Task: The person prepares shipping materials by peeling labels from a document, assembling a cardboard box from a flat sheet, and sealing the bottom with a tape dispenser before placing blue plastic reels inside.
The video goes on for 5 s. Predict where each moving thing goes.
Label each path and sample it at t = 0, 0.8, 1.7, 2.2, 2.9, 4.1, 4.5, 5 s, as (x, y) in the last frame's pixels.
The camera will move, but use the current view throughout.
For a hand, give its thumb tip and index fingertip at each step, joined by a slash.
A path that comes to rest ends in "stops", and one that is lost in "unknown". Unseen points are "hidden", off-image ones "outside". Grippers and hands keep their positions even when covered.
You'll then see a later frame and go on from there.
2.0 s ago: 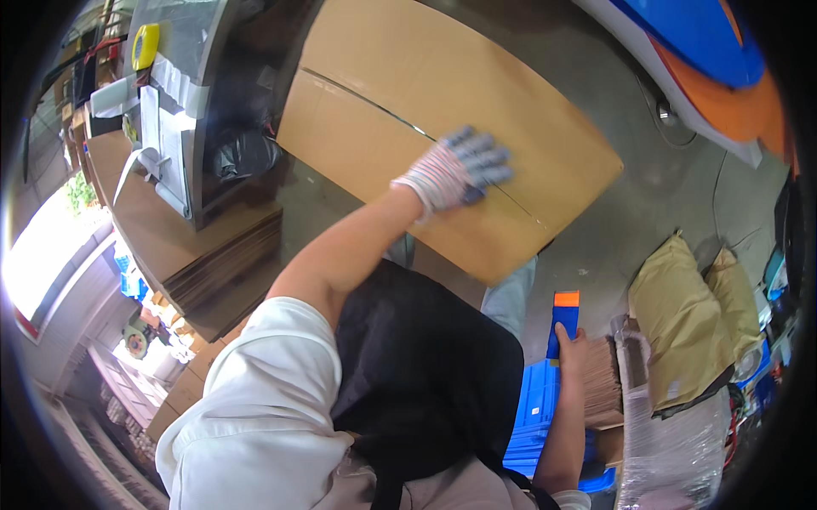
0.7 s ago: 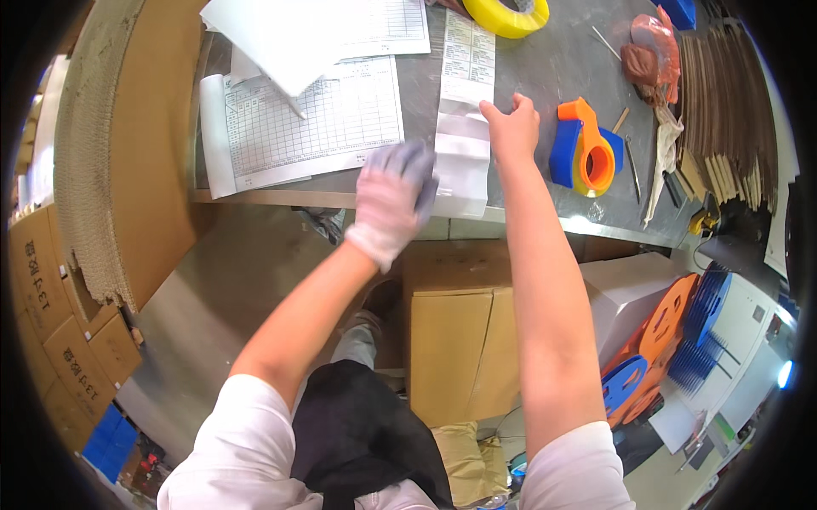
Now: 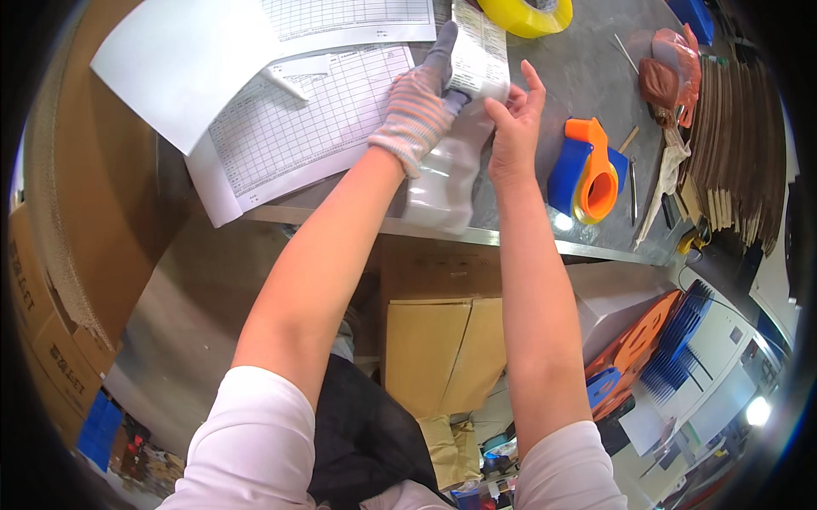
white label backing strip: (460, 121) (450, 141) (437, 167) (443, 153) hidden hidden hidden hidden
small white printed label: hidden (478, 69) (485, 120) (488, 156) (480, 421) (379, 399) stops
left hand: (464, 95)/(442, 27) (447, 90)/(455, 27) (457, 76)/(461, 35) (441, 60)/(433, 30) (470, 417)/(470, 413) (434, 400)/(454, 397) stops
right hand: (485, 100)/(519, 65) (470, 82)/(483, 76) (483, 69)/(494, 66) (490, 170)/(501, 166) (473, 417)/(498, 405) (379, 402)/(377, 401) stops

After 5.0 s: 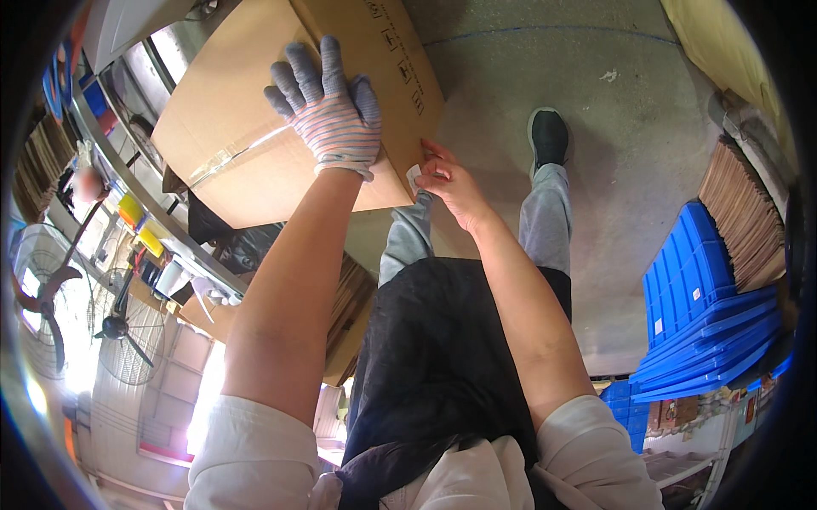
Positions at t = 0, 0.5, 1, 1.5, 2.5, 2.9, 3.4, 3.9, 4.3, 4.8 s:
blue plastic reel: hidden hidden hidden hidden (634, 97) (585, 377) outside hidden outside hidden
left hand: (365, 83)/(332, 40) (369, 82)/(328, 40) (369, 85)/(335, 41) (370, 88)/(338, 41) (374, 79)/(342, 37) (531, 428)/(550, 401) outside outside outside unknown
right hand: (418, 180)/(423, 181) (412, 179)/(430, 158) (421, 173)/(426, 156) (423, 122)/(436, 112) (709, 224)/(695, 210) (630, 373)/(619, 358) outside unknown

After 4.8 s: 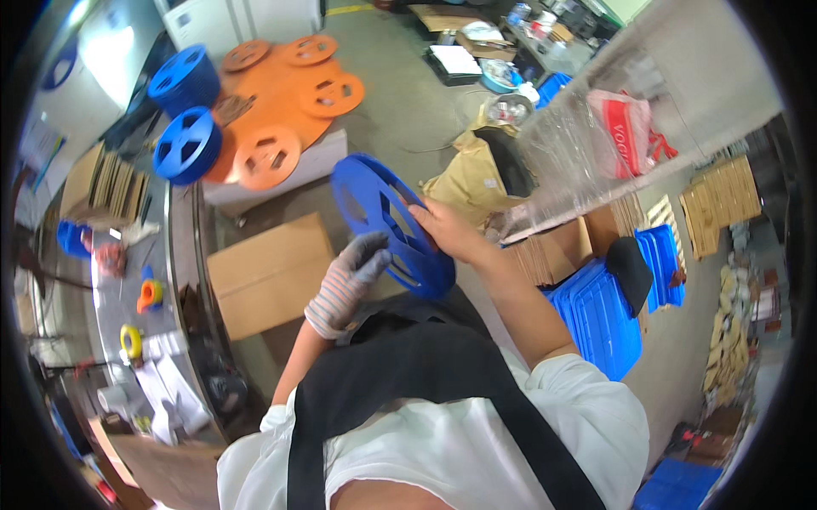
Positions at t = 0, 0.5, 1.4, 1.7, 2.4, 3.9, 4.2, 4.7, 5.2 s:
sealed brown cardboard box: (271, 274) (271, 274) (271, 274) (271, 274) (281, 286) (307, 285) (204, 313) (286, 459) outside
blue plastic reel: (392, 226) (548, 156) hidden hidden hidden hidden hidden hidden hidden
left hand: (387, 255)/(387, 237) (403, 251)/(394, 250) (379, 349)/(374, 353) (378, 397)/(381, 398) (249, 313)/(239, 321) (244, 376)/(260, 376) (238, 435)/(256, 425) (412, 496)/(413, 478) (467, 503)/(464, 488)
right hand: (417, 208)/(407, 209) (562, 167)/(555, 169) (447, 172)/(447, 177) (423, 206)/(426, 213) (349, 255)/(361, 251) (289, 185)/(298, 198) (185, 200)/(201, 208) (156, 393)/(173, 385) outside/(255, 509)

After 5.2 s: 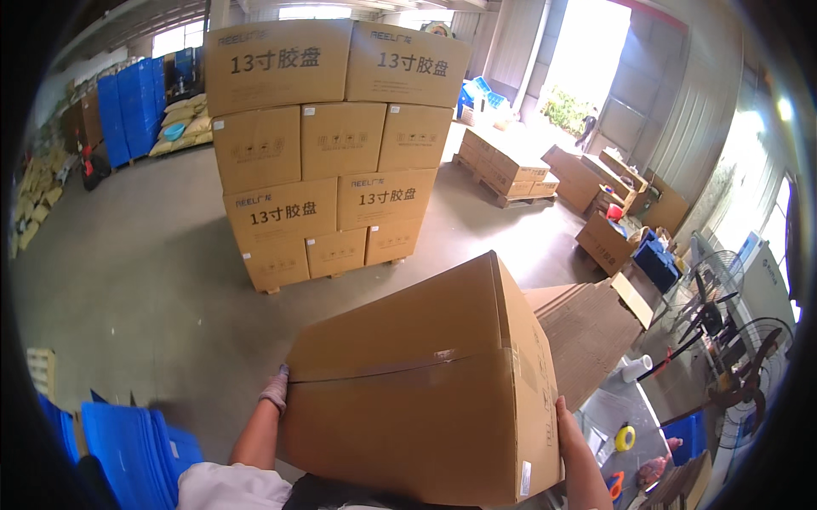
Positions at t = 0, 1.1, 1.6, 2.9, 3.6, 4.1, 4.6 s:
sealed brown cardboard box: (421, 389) (470, 214) (512, 186) (445, 119) (423, 69) (403, 58) (380, 59)
small white printed label: (525, 478) (505, 221) (540, 188) (477, 112) hidden hidden (385, 34)
left hand: (281, 365)/(281, 377) (407, 202)/(400, 214) (455, 187)/(450, 198) (408, 137)/(406, 146) (409, 43)/(400, 44) (425, 45)/(415, 43) (405, 32)/(395, 34)
right hand: (561, 399)/(542, 410) (545, 246)/(534, 258) (568, 201)/(561, 212) (480, 117)/(478, 124) (429, 91)/(422, 96) (400, 71)/(393, 73) (388, 88)/(385, 92)

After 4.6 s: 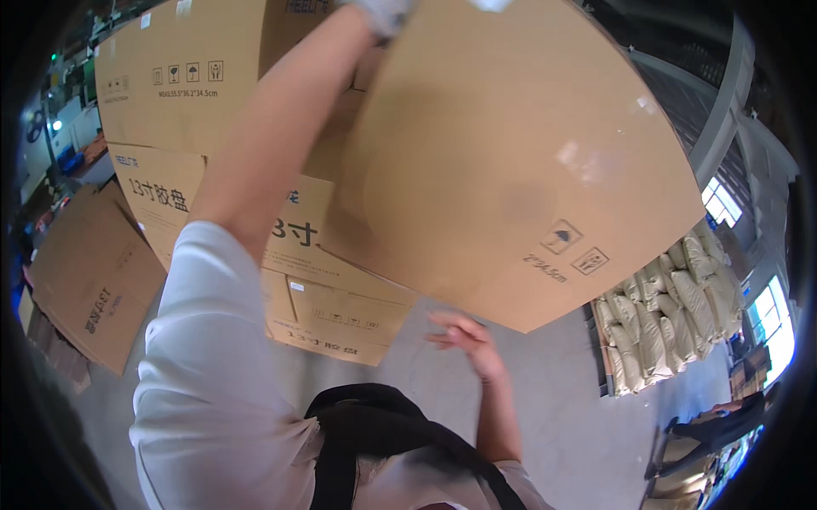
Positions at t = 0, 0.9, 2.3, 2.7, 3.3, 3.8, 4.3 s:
sealed brown cardboard box: (511, 166) (472, 110) (404, 94) (388, 83) stops
small white printed label: (489, 4) outside outside stops
left hand: outside (338, 256)/(322, 221) (287, 160)/(257, 155) (302, 176)/(274, 159) (309, 200)/(293, 173) (314, 204)/(303, 178) (314, 203)/(303, 179)
right hand: (466, 319)/(449, 313) (566, 211)/(543, 198) (497, 176)/(493, 161) (364, 80)/(375, 56) (347, 1)/outside outside outside

